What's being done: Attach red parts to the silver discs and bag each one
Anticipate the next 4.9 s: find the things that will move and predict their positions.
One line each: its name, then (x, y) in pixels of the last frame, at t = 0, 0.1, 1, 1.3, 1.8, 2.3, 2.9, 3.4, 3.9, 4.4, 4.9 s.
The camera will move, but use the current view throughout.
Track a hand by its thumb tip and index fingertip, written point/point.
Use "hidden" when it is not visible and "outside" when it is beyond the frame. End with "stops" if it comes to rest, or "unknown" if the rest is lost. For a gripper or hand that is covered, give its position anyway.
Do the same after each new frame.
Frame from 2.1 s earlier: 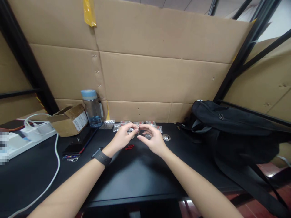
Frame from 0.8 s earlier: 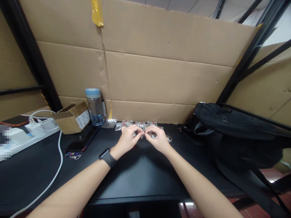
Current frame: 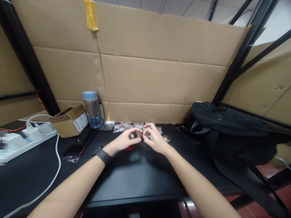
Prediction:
silver disc: (139, 134) (137, 133) (138, 142) (138, 142) (138, 142) (138, 142) (138, 142) (138, 142) (139, 144) stops
small red part: (141, 134) (142, 134) (137, 140) (138, 140) (138, 140) (138, 140) (138, 140) (138, 140) (138, 142) hidden hidden
left hand: (141, 139)/(143, 133) (140, 140)/(142, 133) (138, 143)/(138, 139) (131, 151)/(130, 148) (130, 145)/(132, 145) (115, 134)/(114, 133) (123, 132)/(125, 129) (125, 135)/(132, 130) (131, 139)/(134, 136) (134, 138)/(134, 137) (135, 140)/(135, 136)
right hand: (144, 137)/(144, 136) (145, 136)/(145, 136) (162, 135)/(162, 130) (164, 141)/(162, 135) (166, 140)/(163, 134) (166, 140)/(164, 135) (153, 146)/(152, 144) (147, 137)/(145, 136) (142, 142)/(139, 145) stops

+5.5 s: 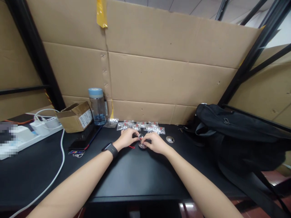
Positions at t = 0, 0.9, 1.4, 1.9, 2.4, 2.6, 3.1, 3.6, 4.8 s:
silver disc: (142, 145) (151, 128) (145, 132) (146, 132) (153, 130) (164, 130) (160, 138) (156, 137) (147, 140)
silver disc: (140, 137) (140, 132) (143, 132) (144, 132) (152, 130) (164, 130) (159, 138) (155, 138) (147, 141)
small red part: hidden (153, 127) hidden hidden hidden (165, 130) hidden hidden hidden
small clear plastic bag: hidden (152, 134) (152, 134) (152, 134) (152, 134) (152, 134) (150, 138) (149, 140) (146, 140)
left hand: (139, 139)/(139, 137) (140, 131)/(139, 134) (144, 131)/(144, 136) (143, 132)/(143, 135) (149, 139)/(150, 135) (154, 150)/(158, 140) (152, 152)/(157, 149) (151, 153)/(155, 150) (141, 138)/(143, 134)
right hand: (144, 143)/(142, 145) (154, 128)/(153, 127) (147, 132)/(146, 132) (148, 133)/(144, 129) (151, 133)/(150, 128) (159, 135)/(159, 131) (157, 145)/(159, 141) (156, 143)/(156, 137) (152, 142)/(150, 134)

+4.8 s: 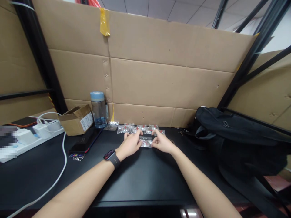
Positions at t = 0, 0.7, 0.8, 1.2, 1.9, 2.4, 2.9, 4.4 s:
silver disc: (147, 144) (145, 142) (146, 141) (142, 137) stops
silver disc: (147, 144) (145, 143) (145, 142) (142, 137) stops
silver disc: (171, 143) (171, 143) (171, 143) (171, 143) (171, 143) (170, 144) (165, 135) (144, 135)
small red part: hidden (148, 143) (148, 141) (143, 136) (144, 135) (144, 135) (144, 135) hidden
small red part: (128, 146) (128, 146) (128, 146) (128, 146) (128, 146) (128, 145) (129, 144) (143, 133)
small clear plastic bag: (146, 143) (145, 142) (146, 142) (142, 137) stops
small clear plastic bag: (112, 126) (112, 126) (112, 126) (112, 126) (113, 124) (149, 145) stops
left hand: (142, 142)/(143, 137) (142, 142)/(142, 143) (143, 142)/(141, 143) (129, 131)/(130, 129) (110, 126)/(110, 128) (138, 140)/(142, 138) (129, 144)/(128, 145) (143, 135)/(144, 136)
right hand: (153, 145)/(150, 137) (150, 141)/(145, 140) (149, 143)/(146, 138) (149, 136)/(147, 132) (166, 140)/(164, 135) (171, 148)/(166, 140) (165, 141)/(160, 134) (145, 140)/(145, 134)

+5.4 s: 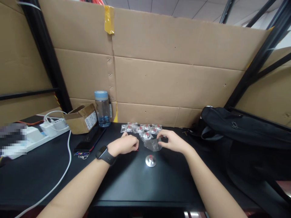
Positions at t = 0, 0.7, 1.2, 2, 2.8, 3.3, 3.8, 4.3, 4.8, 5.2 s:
silver disc: (151, 161) (151, 161) (151, 161) (151, 161) (151, 161) (151, 161) (151, 161) (151, 161) (149, 163) (154, 145)
silver disc: hidden (173, 145) (172, 142) (149, 135) (149, 135) (151, 136) (151, 141) (149, 141) (142, 137) (144, 137)
small red part: (151, 157) (151, 157) (151, 157) (151, 157) (151, 157) (151, 157) (151, 157) (151, 157) (150, 159) (156, 144)
small red part: (137, 150) (142, 135) (143, 134) (148, 133) (148, 135) (150, 136) (151, 141) (149, 140) (141, 135) (143, 135)
left hand: (135, 148)/(135, 150) (144, 136)/(144, 137) (143, 135)/(143, 135) (147, 135)/(148, 136) (146, 137)/(148, 138) (147, 137)/(148, 138) (150, 137)/(150, 137) (150, 142)/(148, 143) (143, 135)/(142, 138) (144, 135)/(143, 137)
right hand: (161, 145)/(158, 142) (176, 150)/(169, 143) (175, 148)/(168, 142) (148, 142)/(147, 130) (147, 143)/(148, 132) (152, 137)/(152, 140) (153, 141)/(154, 144) (152, 145)/(152, 144) (151, 162)/(149, 162) (156, 143)/(156, 144)

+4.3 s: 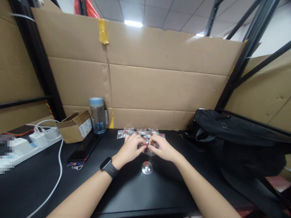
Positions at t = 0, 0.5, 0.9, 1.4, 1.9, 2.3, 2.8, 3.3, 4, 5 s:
silver disc: (147, 168) (146, 169) (151, 149) (151, 137) (148, 140) (147, 140) (147, 140) (147, 139) (161, 145) (152, 150)
silver disc: (145, 146) (139, 141) (140, 142) (141, 141) (145, 140) (146, 140) (146, 140) (146, 139) (160, 146) (152, 151)
small red part: (146, 165) (147, 164) (153, 148) (154, 136) (149, 140) hidden hidden hidden (162, 144) (154, 147)
small red part: (145, 145) (138, 140) (139, 140) (139, 140) (144, 140) hidden hidden hidden hidden hidden
small clear plastic bag: (151, 152) (151, 152) (151, 152) (151, 152) (151, 152) (151, 152) (151, 152) (151, 152) (159, 148) (151, 155)
left hand: (146, 146)/(145, 148) (139, 140)/(139, 142) (140, 140)/(140, 142) (141, 138)/(142, 140) (143, 139)/(144, 140) (144, 140)/(145, 141) (145, 139)/(145, 140) (146, 140)/(145, 141) (156, 162)/(157, 155) (150, 170)/(155, 160)
right hand: (149, 150)/(148, 148) (148, 167)/(147, 168) (153, 147)/(152, 148) (155, 136)/(155, 136) (150, 141)/(150, 141) (149, 141)/(149, 139) (148, 145)/(146, 135) (148, 146)/(147, 134) (161, 151)/(155, 143) (156, 155)/(153, 149)

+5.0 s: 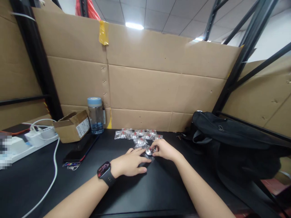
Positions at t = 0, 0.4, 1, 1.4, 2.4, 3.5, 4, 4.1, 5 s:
silver disc: (150, 151) (151, 150) (147, 154) (148, 151) (146, 149) (146, 149) (144, 144) (144, 145) (145, 150)
silver disc: (149, 153) (150, 151) (146, 155) (147, 151) (146, 150) (146, 149) (144, 145) (144, 145) (145, 150)
small clear plastic bag: (147, 156) (146, 158) (145, 158) (147, 155) (146, 156) (146, 149) (144, 144) (144, 144) (145, 150)
left hand: (146, 172)/(152, 162) (145, 174)/(152, 163) (141, 168)/(145, 165) (139, 174)/(149, 165) (142, 158)/(142, 153) (143, 149)/(142, 151) (138, 145)/(138, 146) (137, 147)/(138, 145) (142, 154)/(144, 150)
right hand: (153, 156)/(150, 151) (150, 156)/(148, 149) (148, 161)/(146, 153) (148, 159)/(147, 147) (153, 158)/(150, 153) (150, 157)/(150, 149) (152, 148)/(150, 141) (152, 149)/(149, 139) (151, 154)/(145, 146)

